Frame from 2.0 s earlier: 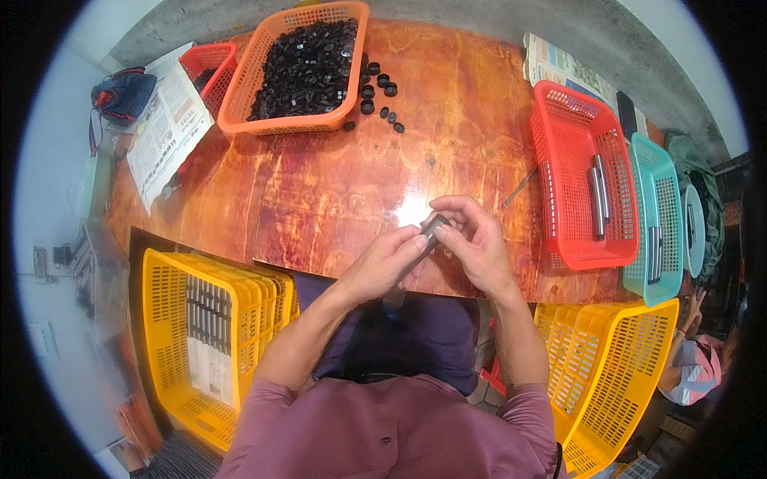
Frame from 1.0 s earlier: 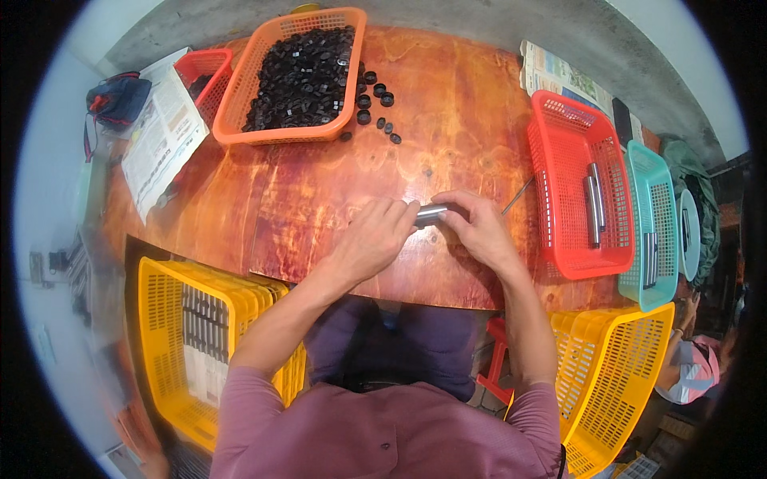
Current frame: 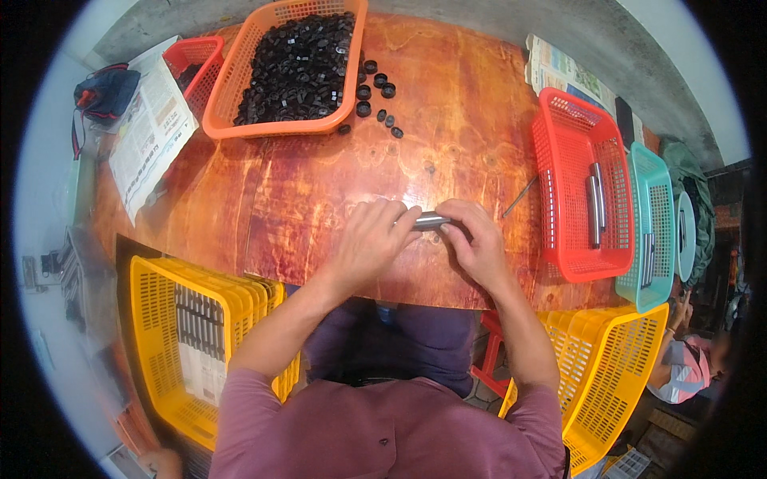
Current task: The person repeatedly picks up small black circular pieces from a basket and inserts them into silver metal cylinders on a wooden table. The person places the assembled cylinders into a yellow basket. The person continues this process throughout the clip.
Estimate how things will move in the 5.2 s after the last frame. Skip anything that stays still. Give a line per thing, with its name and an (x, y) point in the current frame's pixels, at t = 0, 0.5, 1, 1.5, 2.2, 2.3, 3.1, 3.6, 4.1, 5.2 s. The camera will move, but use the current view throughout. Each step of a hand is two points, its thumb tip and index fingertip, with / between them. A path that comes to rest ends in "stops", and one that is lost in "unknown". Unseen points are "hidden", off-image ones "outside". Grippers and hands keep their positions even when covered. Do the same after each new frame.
silver metal cylinder: (403, 223) (421, 254) (415, 267) (418, 266) (413, 213) (413, 214) (407, 219) (408, 222) (411, 223) (377, 206)
left hand: (414, 235)/(418, 211) (422, 234)/(434, 255) (425, 240)/(432, 259) (428, 244)/(435, 257) (417, 224)/(425, 201) (418, 224)/(426, 201) (418, 231)/(425, 212) (415, 237)/(420, 218) (417, 237)/(422, 215) (365, 189)/(384, 188)
right hand: (446, 226)/(445, 210) (441, 238)/(439, 209) (440, 241)/(435, 222) (443, 237)/(438, 220) (450, 216)/(445, 200) (450, 218)/(446, 202) (430, 174)/(435, 172) (429, 174)/(433, 174) (433, 175)/(438, 174) (423, 195)/(428, 192)

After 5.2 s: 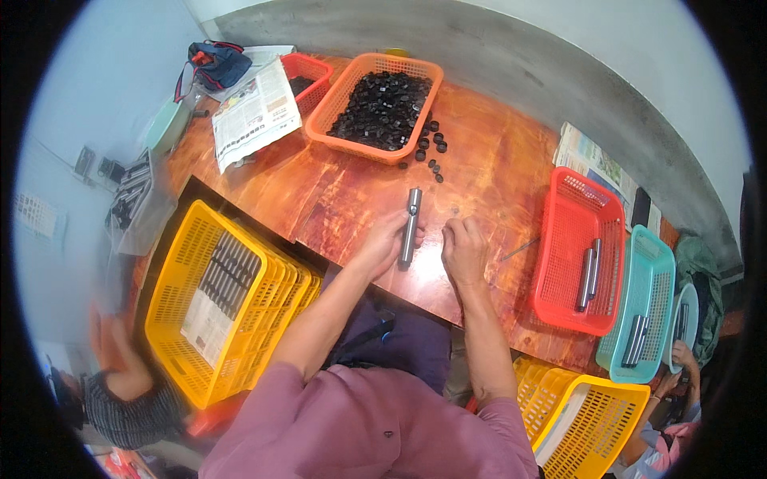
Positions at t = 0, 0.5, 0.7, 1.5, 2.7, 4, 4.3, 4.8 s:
silver metal cylinder: (410, 228) (418, 231) (421, 235) (418, 237) (425, 254) stops
thin metal pick tool: (518, 249) (518, 249) (518, 249) (491, 234) (458, 244) (523, 241) (517, 239) (512, 251)
left hand: (405, 212)/(419, 216) (413, 215)/(427, 218) (415, 218)/(430, 220) (416, 221)/(428, 221) (425, 239)/(439, 238) stops
right hand: (446, 229)/(450, 228) (446, 246)/(449, 241) (453, 251)/(457, 239) (504, 246)/(502, 237) (462, 246)/(456, 242) (516, 263)/(516, 243) (503, 258)/(506, 241) (453, 249)/(459, 239)

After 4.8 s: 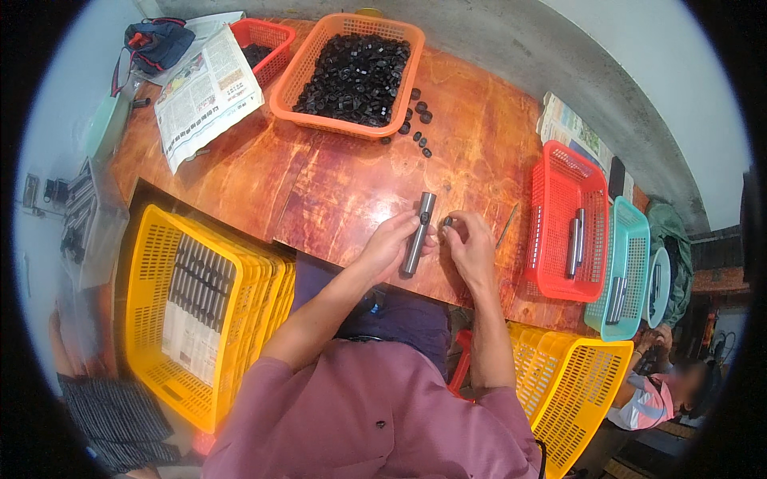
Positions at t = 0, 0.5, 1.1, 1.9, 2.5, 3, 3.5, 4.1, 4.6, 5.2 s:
silver metal cylinder: (418, 235) (418, 236) (411, 275) (417, 221) (410, 214) (408, 217) (409, 217) (409, 225) (410, 223) (393, 202)
small black oval piece: (447, 222) (425, 222) hidden hidden hidden hidden hidden hidden hidden hidden
left hand: (414, 217)/(428, 215) (417, 216)/(429, 209) (421, 245)/(432, 263) (424, 229)/(424, 211) (416, 224)/(424, 206) (416, 225)/(423, 211) (416, 227)/(421, 211) (415, 233)/(417, 219) (415, 231)/(416, 218) (402, 187)/(402, 184)
right hand: (448, 229)/(453, 217) (430, 230)/(433, 217) (431, 237)/(428, 231) (449, 208)/(443, 199) (445, 219)/(446, 206) (443, 222)/(446, 213) (430, 177)/(437, 177) (432, 185)/(437, 185) (433, 184)/(438, 182) (452, 176)/(445, 185)

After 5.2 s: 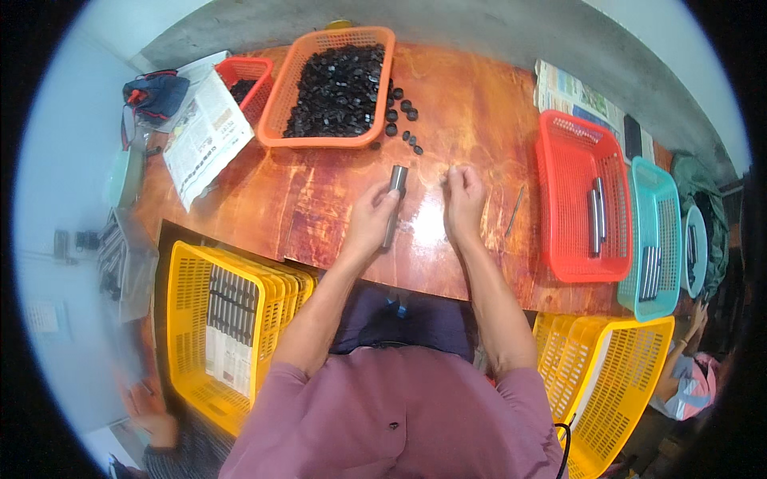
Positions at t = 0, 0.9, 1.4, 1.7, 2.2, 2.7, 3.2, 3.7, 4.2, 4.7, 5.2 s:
silver metal cylinder: (392, 207) (394, 223) (394, 208) (385, 177) (356, 213) (348, 206) (347, 206) (345, 205) (345, 210) (347, 212) (357, 228)
handful of black oval pieces: hidden hidden hidden hidden hidden (344, 101) (335, 97) (429, 100) (418, 145) (423, 151) (423, 151)
left hand: (397, 191)/(398, 188) (392, 197)/(409, 200) (397, 189)/(403, 188) (400, 166)/(396, 163) (359, 195)/(361, 184) (353, 196)/(351, 182) (354, 197)/(351, 183) (354, 197)/(350, 183) (352, 197)/(347, 181) (352, 199)/(349, 184) (360, 206)/(365, 200)
right hand: (450, 171)/(445, 181) (427, 189)/(433, 194) (428, 190)/(432, 194) (427, 190)/(432, 195) (430, 172)/(432, 169) (336, 127)/(345, 98) (338, 104)/(337, 100) (427, 100)/(426, 96) (428, 140)/(432, 133) (463, 181)/(467, 173) (451, 187)/(455, 180)

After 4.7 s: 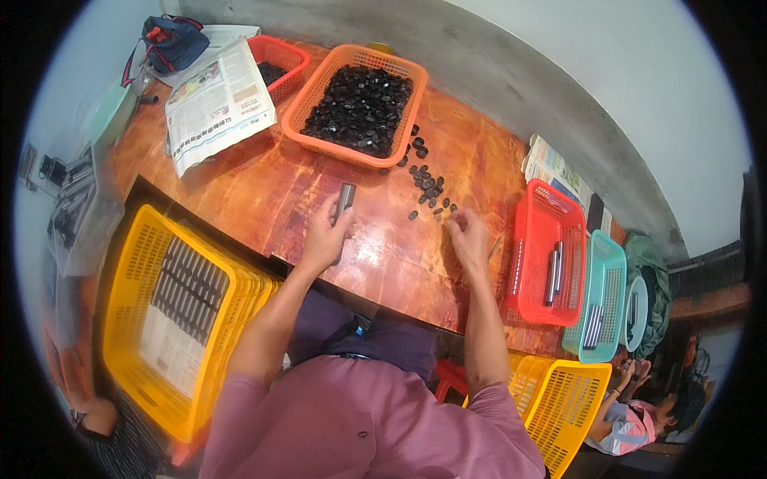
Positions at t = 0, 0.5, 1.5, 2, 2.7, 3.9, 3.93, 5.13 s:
silver metal cylinder: (340, 223) (347, 240) (374, 255) (388, 262) (390, 264) (390, 288) (390, 290) (398, 246)
small black oval piece: hidden (439, 219) (426, 240) (431, 236) (433, 239) (406, 267) (406, 270) hidden
left hand: (350, 211)/(348, 196) (357, 220)/(360, 215) (372, 234)/(386, 233) (389, 250)/(401, 237) (391, 251)/(402, 239) (403, 259)/(412, 269) (406, 262)/(413, 275) (411, 256)/(417, 237)
right hand: (449, 220)/(453, 214) (438, 222)/(444, 217) (429, 243)/(435, 231) (435, 235)/(433, 231) (436, 244)/(435, 232) (417, 256)/(416, 245) (419, 253)/(416, 246) (438, 240)/(434, 232)

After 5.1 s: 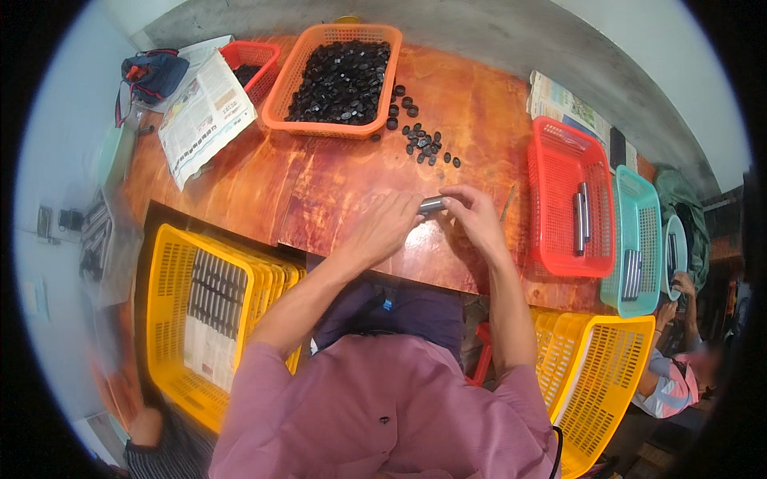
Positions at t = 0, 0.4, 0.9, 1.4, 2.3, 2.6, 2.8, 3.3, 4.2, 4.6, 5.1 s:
silver metal cylinder: (405, 212) (410, 209) (410, 213) (413, 215) (410, 219) (409, 223) (409, 218) (408, 212) (350, 232) (206, 303) (215, 345)
left hand: (420, 221)/(422, 199) (420, 221)/(423, 201) (421, 224)/(422, 204) (416, 225)/(421, 206) (416, 230)/(418, 212) (416, 232)/(419, 215) (417, 227)/(420, 210) (417, 221)/(417, 205) (346, 219)/(363, 231) (190, 292)/(206, 288) (205, 345)/(212, 347)
right hand: (446, 199)/(441, 192) (446, 209)/(442, 199) (446, 220)/(445, 208) (431, 175)/(438, 180) (433, 181)/(439, 181) (434, 182)/(439, 182) (434, 178)/(439, 178) (434, 172)/(437, 178) (461, 171)/(462, 173) (426, 187)/(433, 194) (319, 223)/(313, 197)

